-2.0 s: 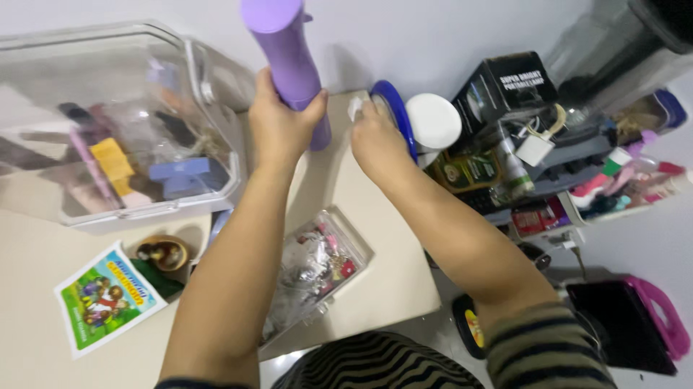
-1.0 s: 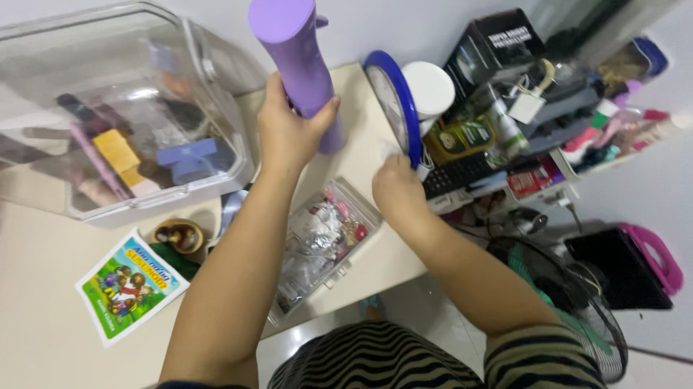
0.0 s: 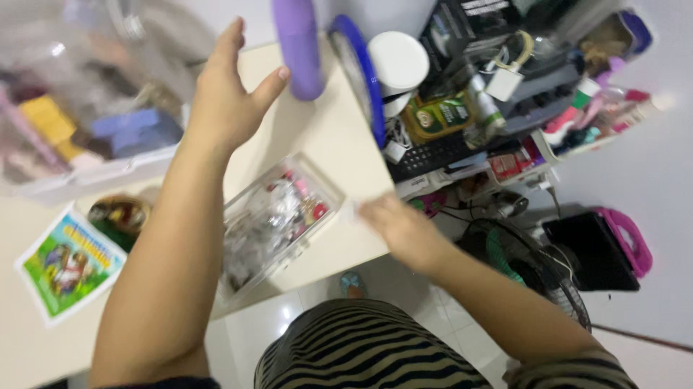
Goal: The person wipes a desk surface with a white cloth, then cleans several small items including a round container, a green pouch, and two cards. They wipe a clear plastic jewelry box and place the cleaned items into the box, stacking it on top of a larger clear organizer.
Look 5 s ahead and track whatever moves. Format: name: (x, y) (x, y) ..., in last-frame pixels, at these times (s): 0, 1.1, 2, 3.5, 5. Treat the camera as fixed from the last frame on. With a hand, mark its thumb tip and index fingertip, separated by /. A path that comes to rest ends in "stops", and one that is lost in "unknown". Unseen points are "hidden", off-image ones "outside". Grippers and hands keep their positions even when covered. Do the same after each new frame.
purple spray bottle: (299, 43) (299, 43) (299, 43) (331, 74) (334, 81)
white cloth: (353, 210) (241, 324) (313, 84) (329, 152) (353, 165)
clear plastic jewelry box: (276, 225) (276, 225) (286, 191) (240, 80) (264, 74)
left hand: (282, 80)/(231, 24) (230, 335)/(169, 288) (276, 238)/(262, 214) (128, 181)/(94, 157) (257, 98)/(211, 117)
right hand: (372, 215)/(361, 205) (270, 335)/(249, 325) (291, 60)/outside (316, 125)/(320, 70) (338, 141)/(336, 81)

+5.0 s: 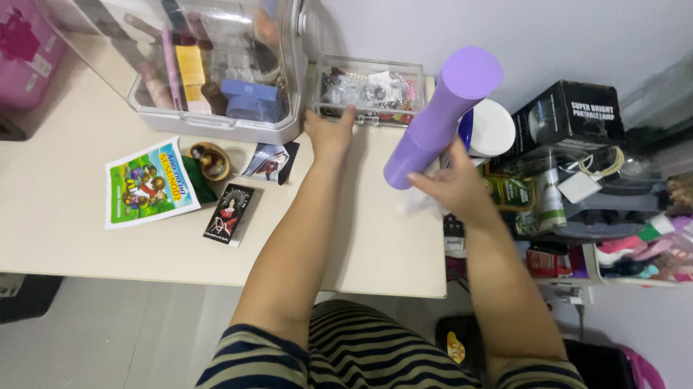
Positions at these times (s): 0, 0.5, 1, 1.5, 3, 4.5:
purple spray bottle: (435, 124) (422, 105) (418, 97) (420, 99) (409, 101) (409, 101)
white cloth: (420, 202) (398, 184) (392, 178) (395, 180) (421, 201) outside
clear plastic jewelry box: (370, 92) (373, 88) (376, 89) (376, 92) (286, 132) outside
left hand: (354, 109)/(306, 108) (353, 85)/(323, 95) (360, 87)/(322, 83) (359, 86)/(332, 91) (190, 156)/(176, 127) outside
right hand: (417, 176)/(437, 125) (390, 156)/(414, 113) (384, 150)/(415, 102) (386, 151)/(418, 105) (430, 161)/(442, 135) outside

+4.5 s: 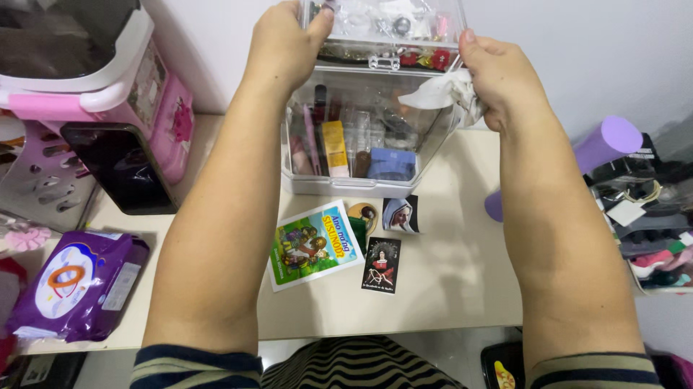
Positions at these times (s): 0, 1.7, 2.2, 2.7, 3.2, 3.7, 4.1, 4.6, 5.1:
white cloth: (446, 95) (462, 128) (412, 204) (408, 206) (386, 206) (386, 204) (448, 244) (394, 278) (381, 252)
clear plastic jewelry box: (384, 32) (341, 42) stops
large clear cosmetics organizer: (363, 130) (363, 130) (354, 131) (342, 133) (326, 129) (319, 136) (326, 134) stops
colorful children's booklet: (314, 244) (314, 244) (314, 244) (314, 244) (314, 244) (314, 244) (314, 244) (285, 247) (207, 215)
round golden religious figurine: (363, 217) (363, 217) (363, 217) (363, 217) (363, 217) (363, 217) (363, 217) (363, 217) (355, 229)
left hand: (329, 13)/(309, 14) (292, 38)/(271, 17) (308, 172)/(259, 114) (294, 173)/(244, 111) (279, 173)/(231, 111) (273, 171)/(243, 128) (273, 233)/(263, 214) (254, 238)/(259, 228) (167, 217)/(163, 204)
right hand: (467, 31)/(445, 51) (480, 79)/(476, 72) (400, 181)/(429, 138) (390, 182)/(417, 138) (377, 180)/(404, 140) (375, 182)/(401, 143) (427, 218)/(426, 198) (392, 245)/(394, 202) (364, 228)/(356, 209)

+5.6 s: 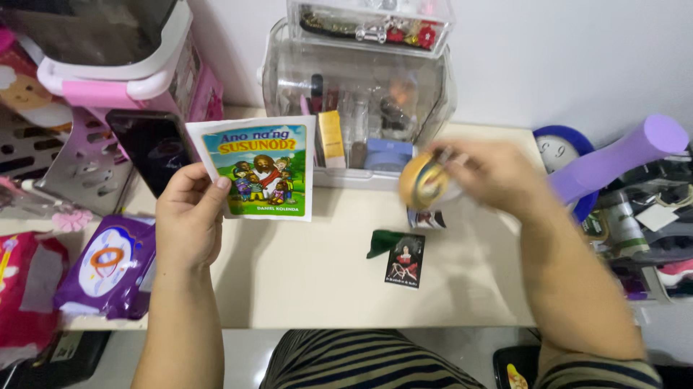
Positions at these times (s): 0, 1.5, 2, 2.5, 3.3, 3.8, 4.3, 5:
white cloth: (453, 189) (485, 58) (471, 257) (482, 262) stops
colorful children's booklet: (258, 169) (229, 49) outside outside outside outside outside outside
round golden religious figurine: (424, 180) outside stops
left hand: (224, 181)/(220, 167) (205, 84)/(192, 69) outside unknown
right hand: (451, 167)/(436, 146) outside/(479, 8) (478, 237)/(480, 226) (505, 224)/(512, 208) (492, 220)/(495, 200) (481, 219)/(483, 200) (447, 221)/(450, 193) (448, 238)/(447, 230)

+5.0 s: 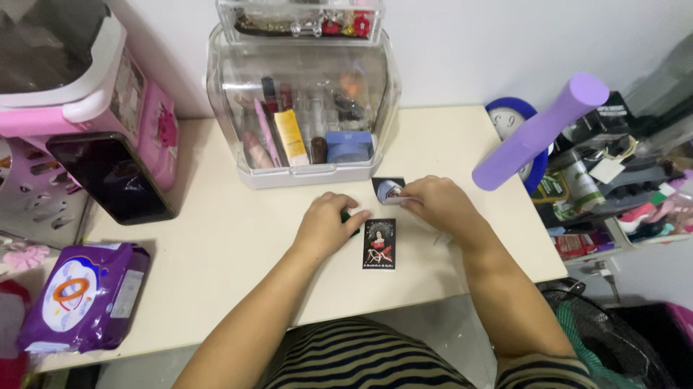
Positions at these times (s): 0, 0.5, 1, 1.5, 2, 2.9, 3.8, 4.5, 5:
small green pouch: (349, 220) (349, 220) (349, 220) (349, 220) (349, 220) (333, 212) outside outside outside
card of veiled Virgin Mary: (390, 191) (334, 64) outside outside outside hidden outside stops
left hand: (367, 214)/(354, 206) (321, 75)/(321, 41) outside outside outside (330, 210)/(308, 196) outside outside outside
right hand: (403, 205)/(402, 197) (394, 71)/(408, 10) outside outside outside (338, 127)/(334, 99) outside outside outside

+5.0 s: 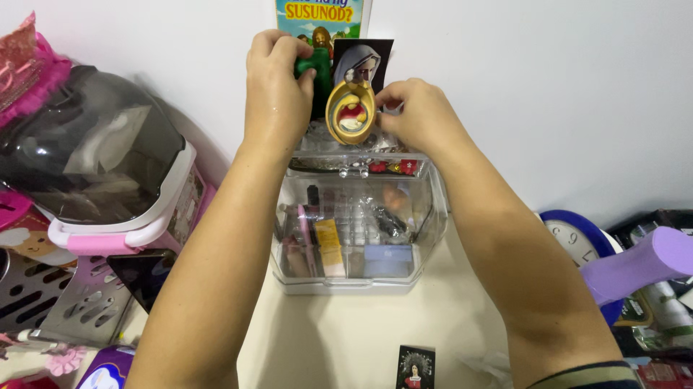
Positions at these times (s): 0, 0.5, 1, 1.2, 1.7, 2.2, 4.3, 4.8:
small green pouch: (316, 82) (299, 67) stops
black card with red-robed saint: (415, 368) (415, 368) outside (411, 382) (368, 127) (384, 80) (138, 192) hidden
left hand: (308, 73)/(304, 51) (379, 311)/(375, 285) outside/(422, 335) outside/(416, 327) (403, 143)/(344, 60) (326, 110)/(279, 59) outside outside
right hand: (378, 119)/(377, 103) (438, 185)/(440, 158) (452, 312)/(449, 276) (439, 285)/(435, 249) (403, 186)/(400, 140) (403, 105)/(405, 100) outside outside

